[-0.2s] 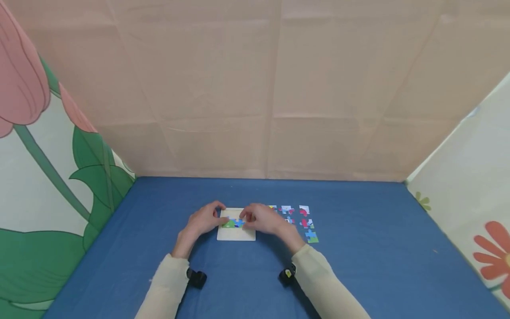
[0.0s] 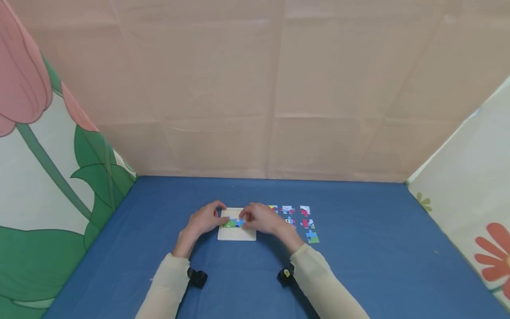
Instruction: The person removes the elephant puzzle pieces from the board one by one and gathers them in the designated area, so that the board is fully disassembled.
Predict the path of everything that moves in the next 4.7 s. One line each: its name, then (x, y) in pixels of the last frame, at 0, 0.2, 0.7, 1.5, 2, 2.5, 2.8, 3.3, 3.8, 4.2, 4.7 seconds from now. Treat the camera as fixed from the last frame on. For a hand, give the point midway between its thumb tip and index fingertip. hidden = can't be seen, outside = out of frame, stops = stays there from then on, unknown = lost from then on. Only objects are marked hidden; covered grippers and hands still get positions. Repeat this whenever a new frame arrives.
blue puzzle piece with green edge: (240, 223) (239, 223) (236, 225) (252, 223) (270, 225) (281, 229) (288, 230) (294, 236) stops
right hand: (251, 223) (251, 224) (250, 223) (265, 220) (284, 222) (295, 227) (302, 227) (308, 232) (308, 234) (306, 232) (291, 225)

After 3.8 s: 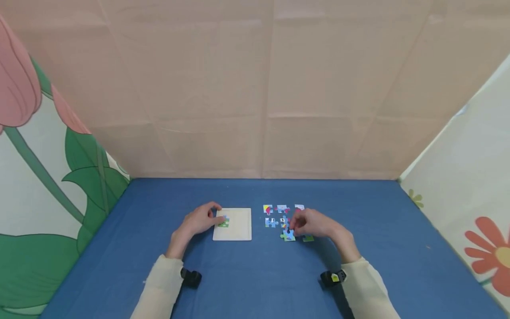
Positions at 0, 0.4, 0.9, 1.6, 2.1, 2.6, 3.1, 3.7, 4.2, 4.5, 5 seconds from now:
green corner puzzle piece: (225, 222) (225, 222) (225, 222) (225, 222) (225, 222) (225, 222) (224, 221) (225, 221) (231, 220) (240, 222) (254, 223)
right hand: (302, 232) (301, 230) (285, 224) (256, 219) (243, 219) (235, 220) (235, 222) (234, 221) (241, 219) (249, 222) (263, 223)

